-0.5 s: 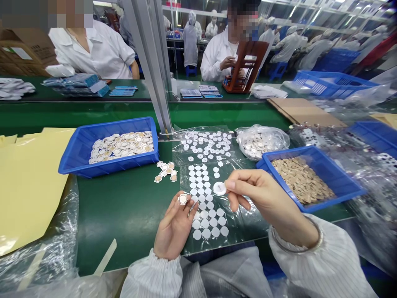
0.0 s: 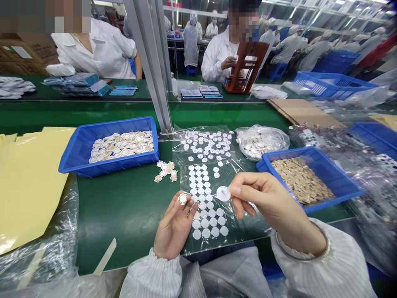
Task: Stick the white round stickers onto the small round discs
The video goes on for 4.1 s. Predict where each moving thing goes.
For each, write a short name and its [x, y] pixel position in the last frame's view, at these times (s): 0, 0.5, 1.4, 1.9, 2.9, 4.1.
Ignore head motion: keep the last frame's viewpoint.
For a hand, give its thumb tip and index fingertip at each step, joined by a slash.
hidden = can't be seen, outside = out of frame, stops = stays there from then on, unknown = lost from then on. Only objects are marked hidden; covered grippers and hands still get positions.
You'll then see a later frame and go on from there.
small round disc with ring marking: [182, 199] [179, 190] [160, 216] [155, 204] [169, 190] [166, 202]
white round sticker: [223, 194] [191, 230] hidden hidden hidden [200, 235]
left hand: [180, 199]/[180, 194] [174, 190]/[176, 184] [150, 216]/[148, 207] [147, 203]/[145, 198] [164, 191]/[162, 182] [157, 204]/[157, 193]
right hand: [227, 188]/[236, 205] [194, 226]/[202, 238] [194, 231]/[206, 247] [197, 230]/[202, 231] [191, 221]/[195, 244] [199, 247]/[193, 234]

